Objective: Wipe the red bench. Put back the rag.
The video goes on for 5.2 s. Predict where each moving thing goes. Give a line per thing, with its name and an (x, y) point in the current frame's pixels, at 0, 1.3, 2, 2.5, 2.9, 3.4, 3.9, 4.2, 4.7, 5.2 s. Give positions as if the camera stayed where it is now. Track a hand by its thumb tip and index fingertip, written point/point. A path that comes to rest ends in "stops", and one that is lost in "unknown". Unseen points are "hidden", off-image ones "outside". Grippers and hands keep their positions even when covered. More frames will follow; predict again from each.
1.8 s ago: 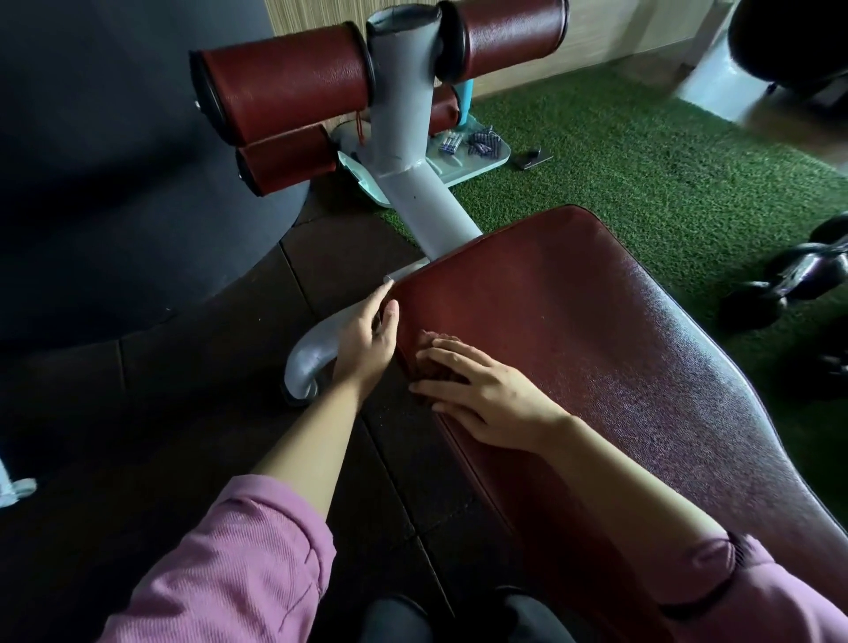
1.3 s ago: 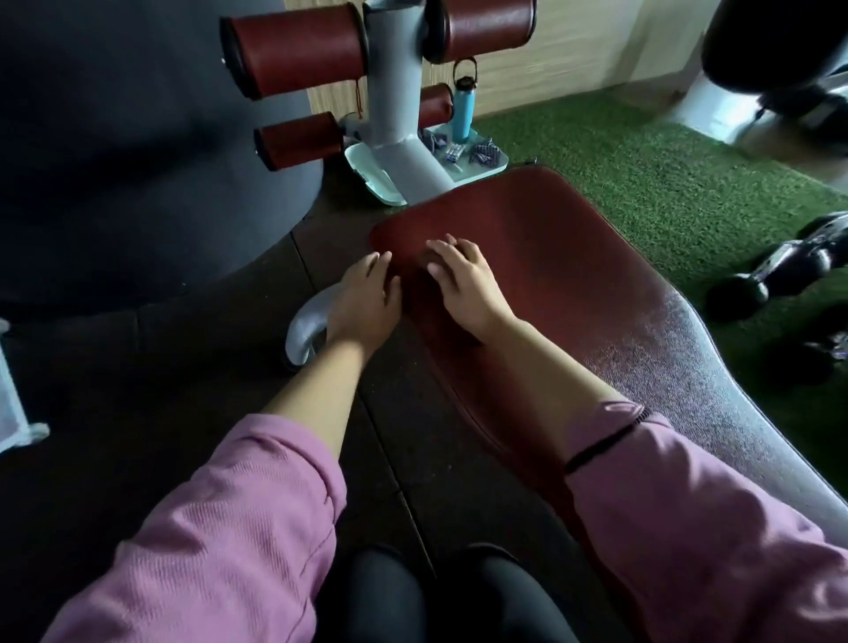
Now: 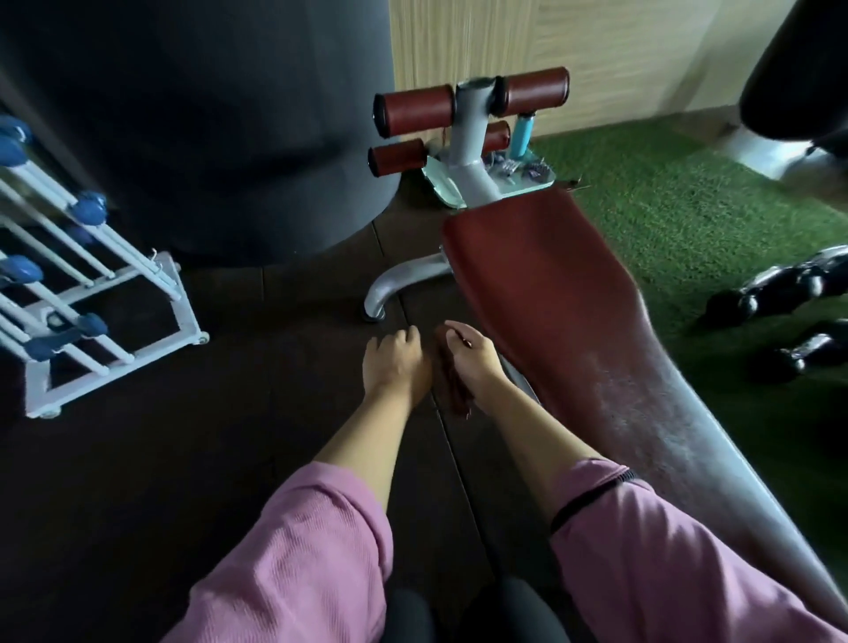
brown rag: (450, 371) outside outside hidden hidden hidden hidden hidden hidden hidden
left hand: (420, 343)/(413, 336) (837, 224)/(800, 203) outside unknown
right hand: (447, 332)/(440, 324) outside outside unknown

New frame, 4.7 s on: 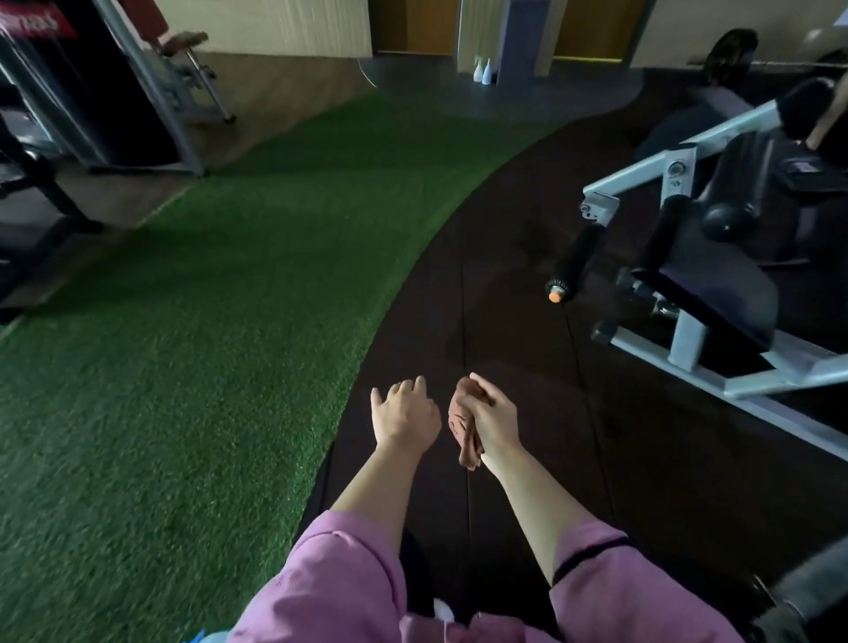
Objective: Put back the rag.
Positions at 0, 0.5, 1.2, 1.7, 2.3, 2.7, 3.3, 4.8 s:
brown rag: (464, 422) (440, 265) (489, 137) (508, 82) (554, 47) (564, 23) outside outside
left hand: (428, 397)/(420, 376) (410, 238)/(407, 232) (472, 118)/(468, 116) (492, 71)/(490, 74) (542, 37)/(540, 40) (555, 14)/(552, 16) outside outside
right hand: (458, 399)/(468, 377) (439, 249)/(447, 239) (492, 125)/(496, 120) (509, 73)/(513, 68) (557, 39)/(561, 37) (565, 17)/(569, 15) outside outside

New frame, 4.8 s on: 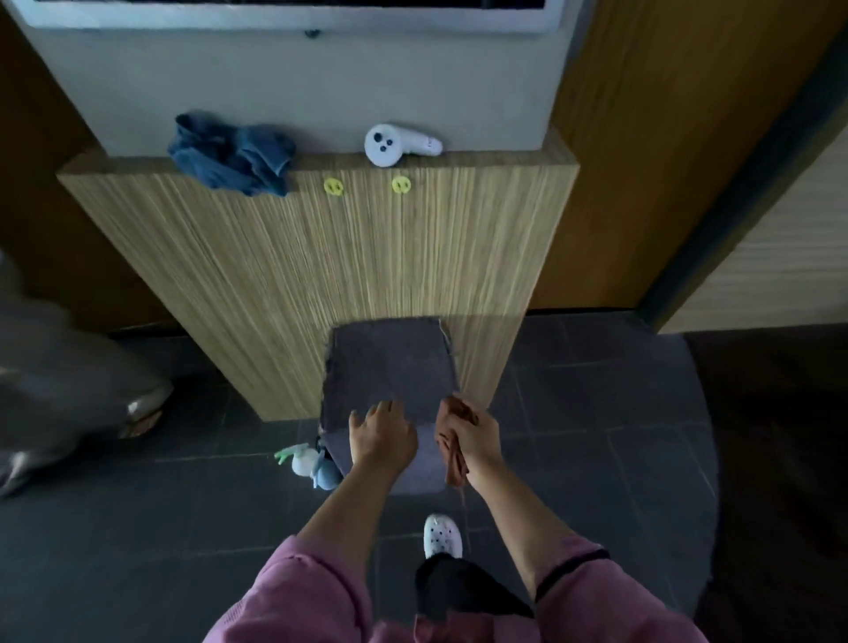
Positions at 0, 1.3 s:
brown rag: (450, 437) (396, 370)
left hand: (407, 422)/(399, 403) (383, 347)/(377, 333)
right hand: (444, 425)/(445, 405) (394, 353)/(397, 340)

